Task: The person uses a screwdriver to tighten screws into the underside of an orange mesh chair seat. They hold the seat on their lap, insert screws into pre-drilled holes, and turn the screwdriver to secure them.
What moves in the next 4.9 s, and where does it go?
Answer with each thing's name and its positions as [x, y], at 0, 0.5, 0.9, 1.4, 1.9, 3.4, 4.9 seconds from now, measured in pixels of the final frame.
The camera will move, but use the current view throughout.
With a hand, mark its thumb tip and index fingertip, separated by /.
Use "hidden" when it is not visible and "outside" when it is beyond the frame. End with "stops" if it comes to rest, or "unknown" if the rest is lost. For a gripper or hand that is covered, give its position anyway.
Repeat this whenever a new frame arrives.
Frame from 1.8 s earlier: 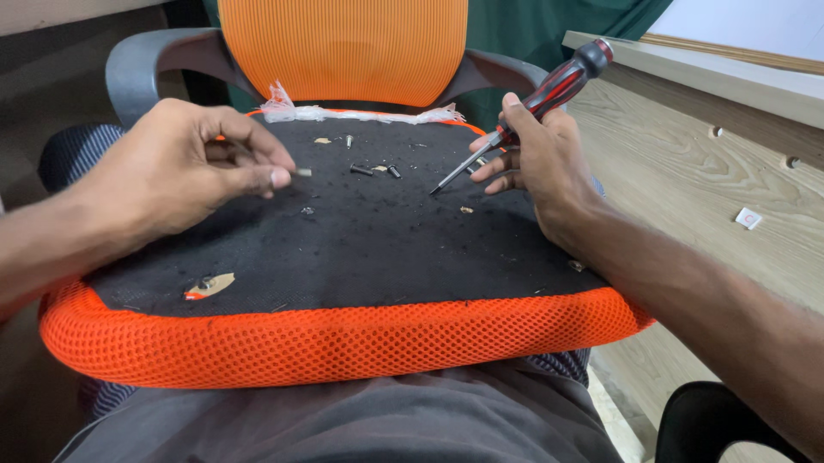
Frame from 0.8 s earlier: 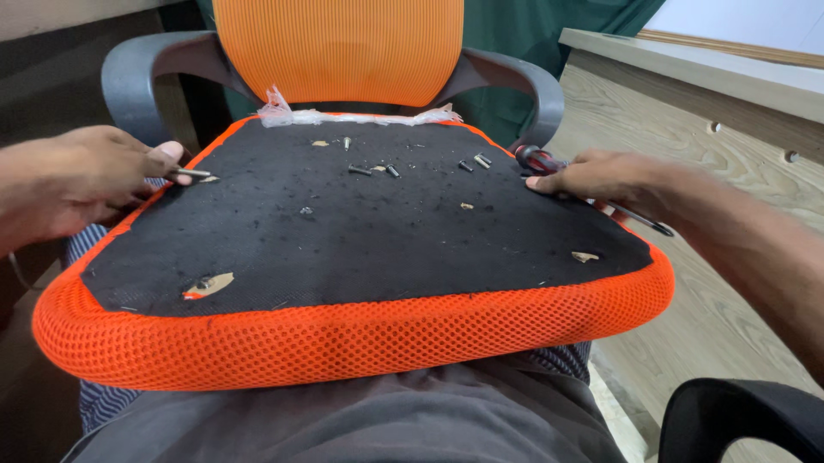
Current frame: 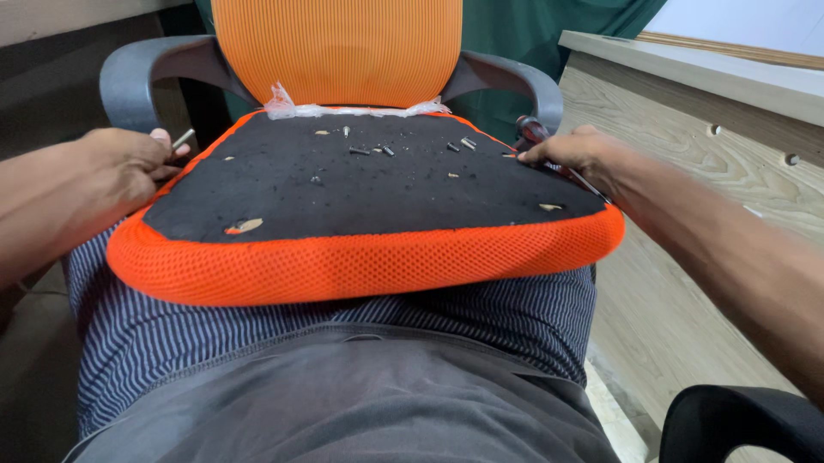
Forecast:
red and black screwdriver: [556, 157] [546, 145] [515, 91] [511, 88] [500, 102] [347, 101] [245, 62]
long silver screw: [182, 139] [173, 122] [258, 189] [276, 192] [282, 198] [251, 200] [255, 204]
left hand: [123, 151]/[165, 156] [153, 115]/[164, 128] [269, 175]/[259, 185] [281, 206]/[279, 198] [285, 201]/[296, 201] [247, 216]/[250, 221] [250, 218]/[254, 220]
right hand: [524, 157]/[546, 163] [514, 137]/[525, 146] [488, 55]/[497, 86] [493, 87]/[495, 120] [479, 117]/[486, 109] [312, 98]/[321, 109] [228, 102]/[235, 113]

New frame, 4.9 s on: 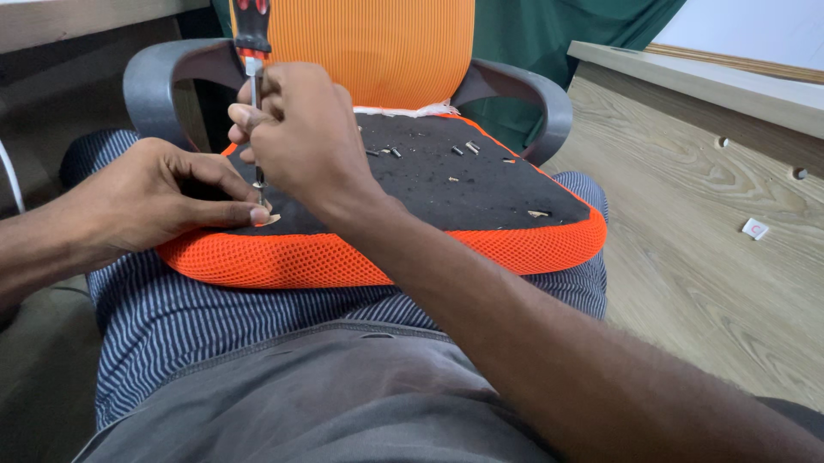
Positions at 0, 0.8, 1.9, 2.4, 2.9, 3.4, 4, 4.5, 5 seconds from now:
red and black screwdriver: [254, 58] [230, 56] [260, 59] [303, 64] [412, 69] [446, 80] [463, 90] [423, 85] [442, 89]
orange mesh seat cushion with black underside: [384, 189] [384, 189] [384, 189] [422, 184] [427, 182] [434, 183] stops
long silver screw: [260, 199] [260, 202] [268, 204] [330, 208] [402, 204] [435, 210] [427, 216] stops
left hand: [255, 213]/[259, 215] [253, 194]/[257, 193] [267, 201]/[276, 197] [336, 201]/[333, 197] [411, 199]/[402, 203] [439, 207]/[434, 205] [431, 214]/[434, 214] stops
right hand: [236, 97]/[243, 108] [209, 112]/[245, 119] [241, 113]/[248, 121] [300, 121]/[298, 122] [396, 118]/[392, 124] [429, 130]/[427, 138] [426, 139]/[437, 151] [423, 151]/[426, 139] [425, 157]/[432, 154]

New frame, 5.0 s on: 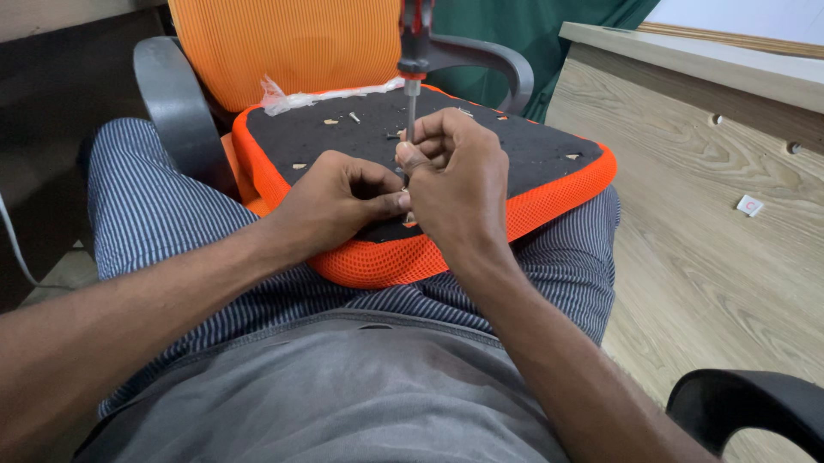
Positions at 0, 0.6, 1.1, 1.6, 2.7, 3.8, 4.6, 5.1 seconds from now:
red and black screwdriver: [413, 75] [426, 71] [439, 77] [440, 69] [423, 85] [449, 65] [415, 59] [407, 59]
long silver screw: [407, 206] [415, 200] [414, 211] [430, 192] [437, 190] [416, 199] [394, 214] [395, 210]
left hand: [407, 201]/[411, 207] [415, 184]/[428, 187] [424, 198]/[427, 197] [440, 182]/[421, 189] [438, 186]/[430, 182] [418, 191]/[408, 210] [394, 203]/[390, 222] [348, 168]/[350, 172]
right hand: [401, 146]/[408, 142] [408, 132]/[405, 116] [422, 97]/[413, 92] [428, 93]/[421, 88] [414, 113]/[428, 115] [423, 116]/[422, 112] [389, 119]/[389, 117] [384, 121]/[384, 123]

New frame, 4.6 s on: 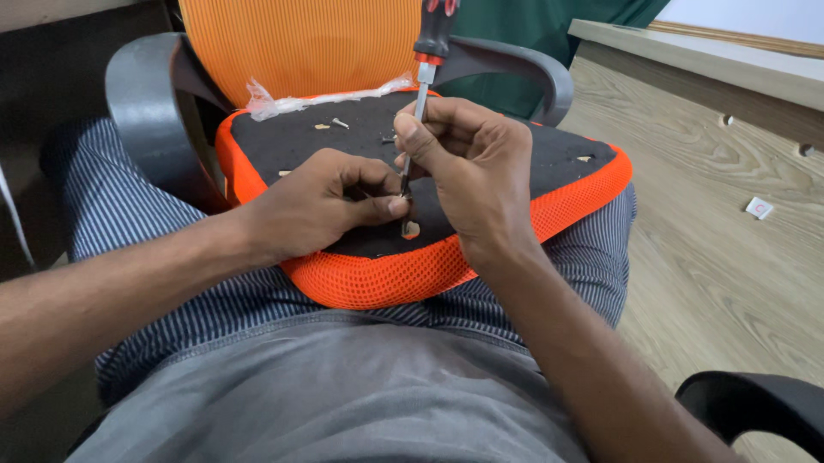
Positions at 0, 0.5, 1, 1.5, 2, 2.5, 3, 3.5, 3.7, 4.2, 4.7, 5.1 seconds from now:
red and black screwdriver: [429, 60] [421, 60] [417, 56] [402, 54] [375, 60] [343, 56] [337, 56] [379, 65] [373, 64] [384, 63] stops
long silver screw: [404, 216] [406, 212] [404, 212] [366, 193] [350, 191] [350, 189] [354, 191] [355, 192] [355, 193] [354, 186] stops
left hand: [404, 205]/[400, 224] [359, 169]/[360, 173] [303, 171]/[295, 160] [284, 153]/[280, 151] [306, 151]/[307, 146] [352, 188]/[358, 186] [352, 187]/[365, 184] [356, 188]/[364, 187] [358, 188]/[366, 184] [354, 167]/[369, 164] stops
right hand: [402, 121]/[401, 118] [397, 122]/[396, 124] [397, 117]/[390, 127] [368, 107]/[361, 124] [347, 115]/[345, 124] [335, 120]/[333, 110] [340, 122]/[337, 118] [349, 123]/[358, 138] [342, 124]/[359, 138] [342, 124]/[359, 143] [372, 99]/[356, 104] [352, 104]/[360, 116]

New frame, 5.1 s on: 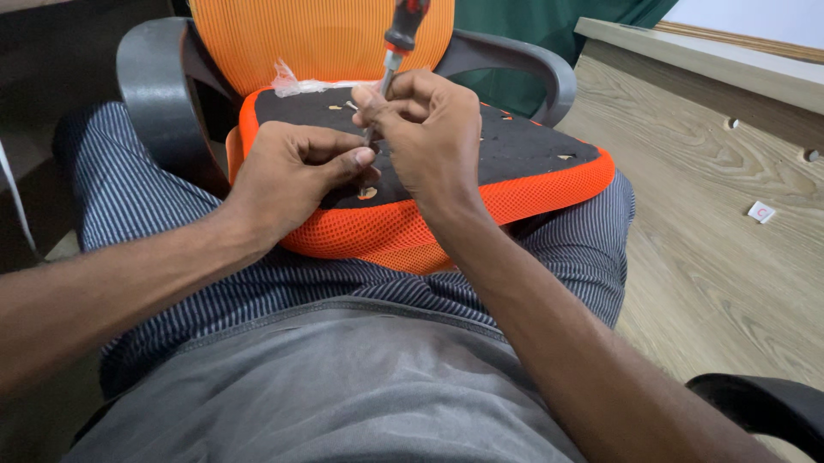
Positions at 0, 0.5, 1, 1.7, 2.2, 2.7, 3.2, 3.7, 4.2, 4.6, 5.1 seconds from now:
red and black screwdriver: [395, 50] [376, 45] [372, 42] [410, 54] [401, 52] [390, 48] [392, 47] [392, 48] [386, 50] [387, 53] [393, 51]
left hand: [365, 155]/[380, 151] [369, 157]/[379, 156] [366, 157]/[375, 153] [364, 155]/[374, 156] [361, 158]/[371, 163] [363, 161]/[373, 166] [365, 164]/[373, 168] stops
right hand: [363, 90]/[370, 103] [360, 90]/[358, 107] [353, 95]/[359, 105] [396, 80]/[376, 80] [377, 88]/[375, 96] [374, 84]/[361, 81] [375, 83]/[362, 82] [368, 86]/[364, 89] [363, 90]/[365, 91] [364, 95]/[364, 92] [371, 96]/[370, 96]

